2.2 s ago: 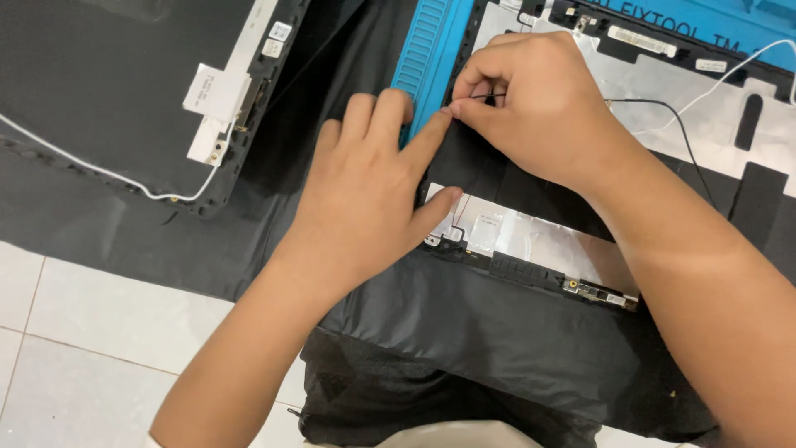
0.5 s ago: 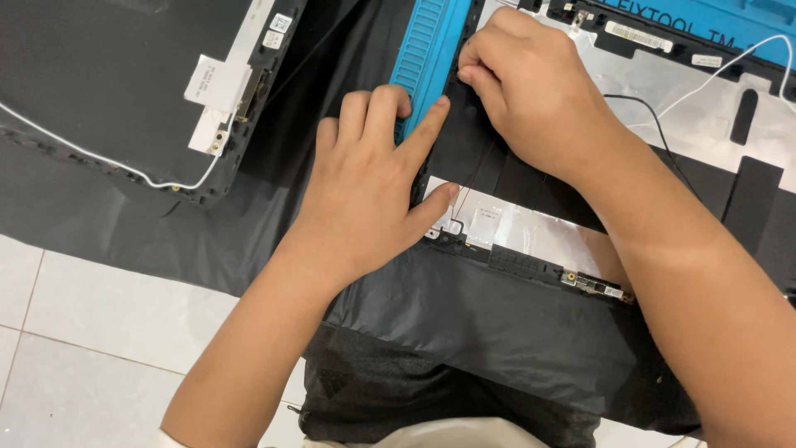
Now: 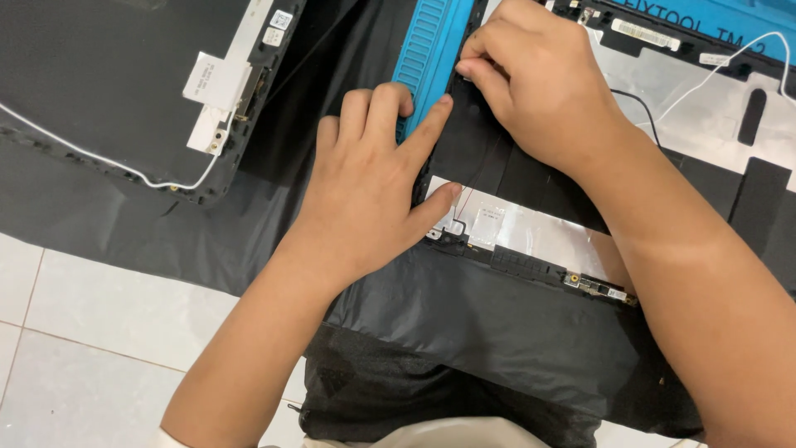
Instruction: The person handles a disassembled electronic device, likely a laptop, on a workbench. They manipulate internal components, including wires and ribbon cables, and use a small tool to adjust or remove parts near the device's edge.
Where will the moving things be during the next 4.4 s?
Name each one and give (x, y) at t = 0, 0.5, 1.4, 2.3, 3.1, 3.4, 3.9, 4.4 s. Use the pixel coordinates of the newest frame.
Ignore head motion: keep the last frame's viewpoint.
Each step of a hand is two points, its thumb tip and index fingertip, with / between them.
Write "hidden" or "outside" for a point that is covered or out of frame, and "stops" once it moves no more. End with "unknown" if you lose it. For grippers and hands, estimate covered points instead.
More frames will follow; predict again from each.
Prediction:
thin black antenna wire: (622, 93) (617, 91) (618, 86) (612, 89) (609, 72) stops
left hand: (453, 191)/(442, 102) (451, 189)/(440, 100) (469, 175)/(444, 83) (465, 204)/(422, 112) (474, 142)/(459, 60) (474, 140)/(458, 51) (474, 136)/(457, 43) (477, 142)/(465, 46)
right hand: (467, 66)/(478, 62) (473, 66)/(482, 67) (464, 63)/(472, 64) (465, 44)/(477, 36) (465, 41)/(475, 37) (470, 40)/(472, 32) (466, 32)/(477, 24) (470, 34)/(480, 23)

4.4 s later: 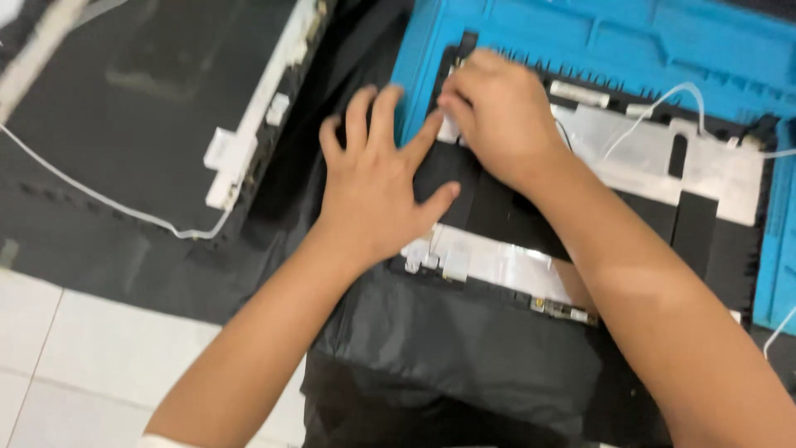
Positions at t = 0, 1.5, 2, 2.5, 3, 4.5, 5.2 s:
thin black antenna wire: (562, 129) (466, 125) (468, 121) (468, 70) (463, 73) (462, 117) (461, 122)
left hand: (453, 185)/(438, 108) (465, 192)/(446, 111) (411, 126)/(405, 90) (411, 110)/(410, 74) (411, 111)/(417, 88) (445, 140)/(434, 70) (455, 149)/(427, 71)
right hand: (445, 96)/(452, 88) (453, 68)/(459, 63) (449, 65)/(459, 62) (450, 74)/(452, 65) (445, 87)/(458, 73) (440, 64)/(442, 53) (444, 56)/(445, 42)

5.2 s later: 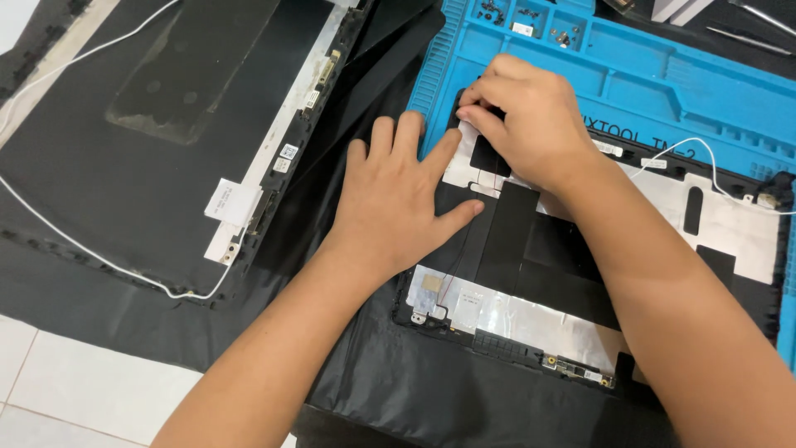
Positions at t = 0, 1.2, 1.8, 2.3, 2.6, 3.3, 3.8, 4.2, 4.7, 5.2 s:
thin black antenna wire: (480, 178) (501, 132) (502, 132) (501, 131) (504, 131) (509, 173) (507, 140) (512, 106) (505, 139) (512, 140)
left hand: (476, 209)/(452, 131) (504, 207)/(457, 125) (500, 208)/(462, 119) (498, 209)/(462, 118) (498, 207)/(463, 114) (496, 202)/(467, 119) (496, 201)/(470, 124) (495, 200)/(469, 123) (497, 201)/(471, 123) (501, 203)/(475, 119)
right hand: (466, 113)/(468, 101) (480, 102)/(486, 88) (477, 97)/(506, 91) (472, 90)/(501, 86) (474, 90)/(494, 83) (502, 119)/(496, 114) (501, 106)/(500, 104) (499, 107)/(501, 105) (496, 100)/(501, 103) (495, 91)/(498, 84)

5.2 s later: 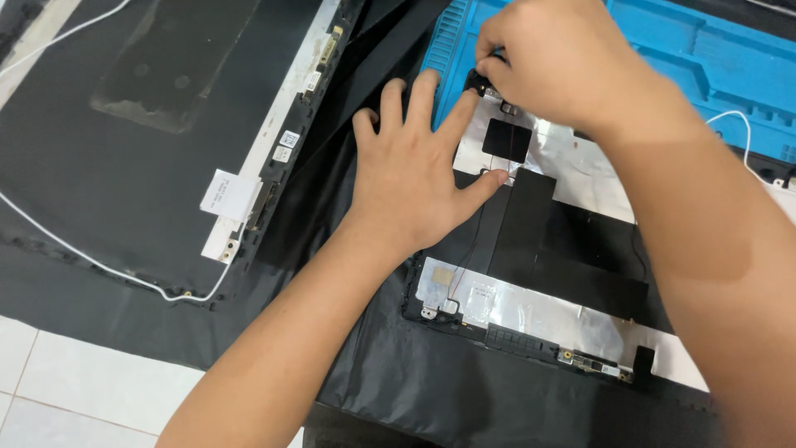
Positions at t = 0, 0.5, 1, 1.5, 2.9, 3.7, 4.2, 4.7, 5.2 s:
thin black antenna wire: (507, 113) (509, 140) (492, 112) (497, 110) (499, 137) (493, 115) (501, 137) (498, 134) (499, 113)
left hand: (498, 178)/(468, 92) (502, 180)/(467, 90) (498, 182)/(465, 90) (491, 176)/(458, 95) (494, 168)/(458, 78) (498, 167)/(466, 77) stops
right hand: (487, 63)/(490, 56) (487, 72)/(495, 73) (493, 100)/(482, 83) (496, 93)/(486, 75) (488, 100)/(477, 92) (490, 82)/(483, 79) (487, 89)/(477, 86) (486, 80)/(484, 76) (498, 91)/(486, 86)

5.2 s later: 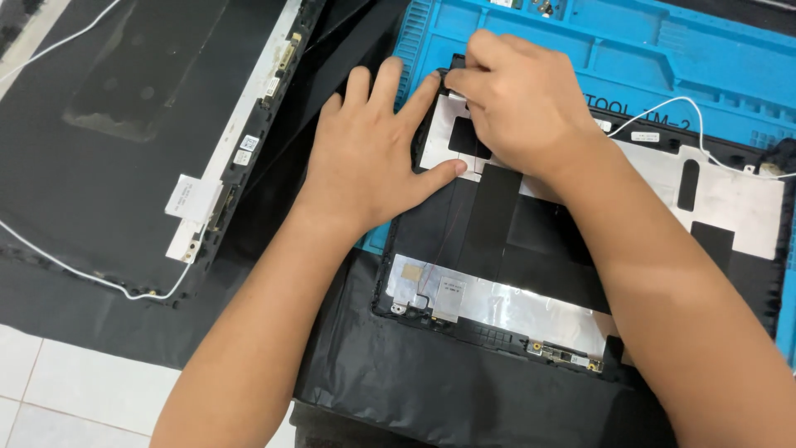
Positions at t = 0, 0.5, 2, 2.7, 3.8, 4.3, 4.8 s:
thin black antenna wire: (470, 112) (470, 141) (468, 113) (471, 125) (469, 104) stops
right hand: (468, 90)/(455, 86) (458, 86)/(449, 83) (472, 90)/(451, 84) (463, 83)/(454, 79) (475, 67)/(470, 66) (481, 74)/(467, 69) (487, 75)/(479, 69)

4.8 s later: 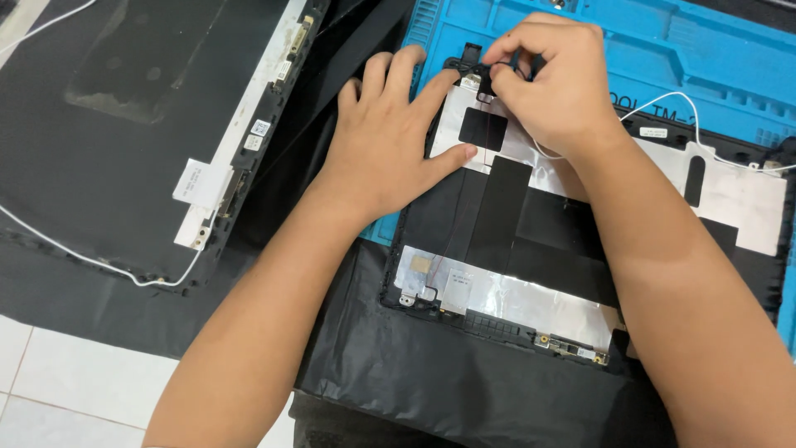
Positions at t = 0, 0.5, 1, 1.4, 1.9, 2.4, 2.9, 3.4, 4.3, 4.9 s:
thin black antenna wire: (483, 98) (482, 100) (481, 100) (482, 100) (487, 126) (485, 104) stops
left hand: (468, 155)/(450, 72) (468, 156)/(456, 73) (466, 155)/(454, 70) (467, 155)/(456, 71) (467, 156)/(456, 72) (469, 155)/(465, 83) (471, 155)/(464, 87) (469, 157)/(465, 83) stops
right hand: (502, 72)/(494, 65) (494, 80)/(488, 62) (500, 87)/(485, 74) (490, 93)/(476, 75) (472, 93)/(478, 79) (491, 104)/(489, 93) (493, 78)/(487, 70) (496, 83)/(491, 78) stops

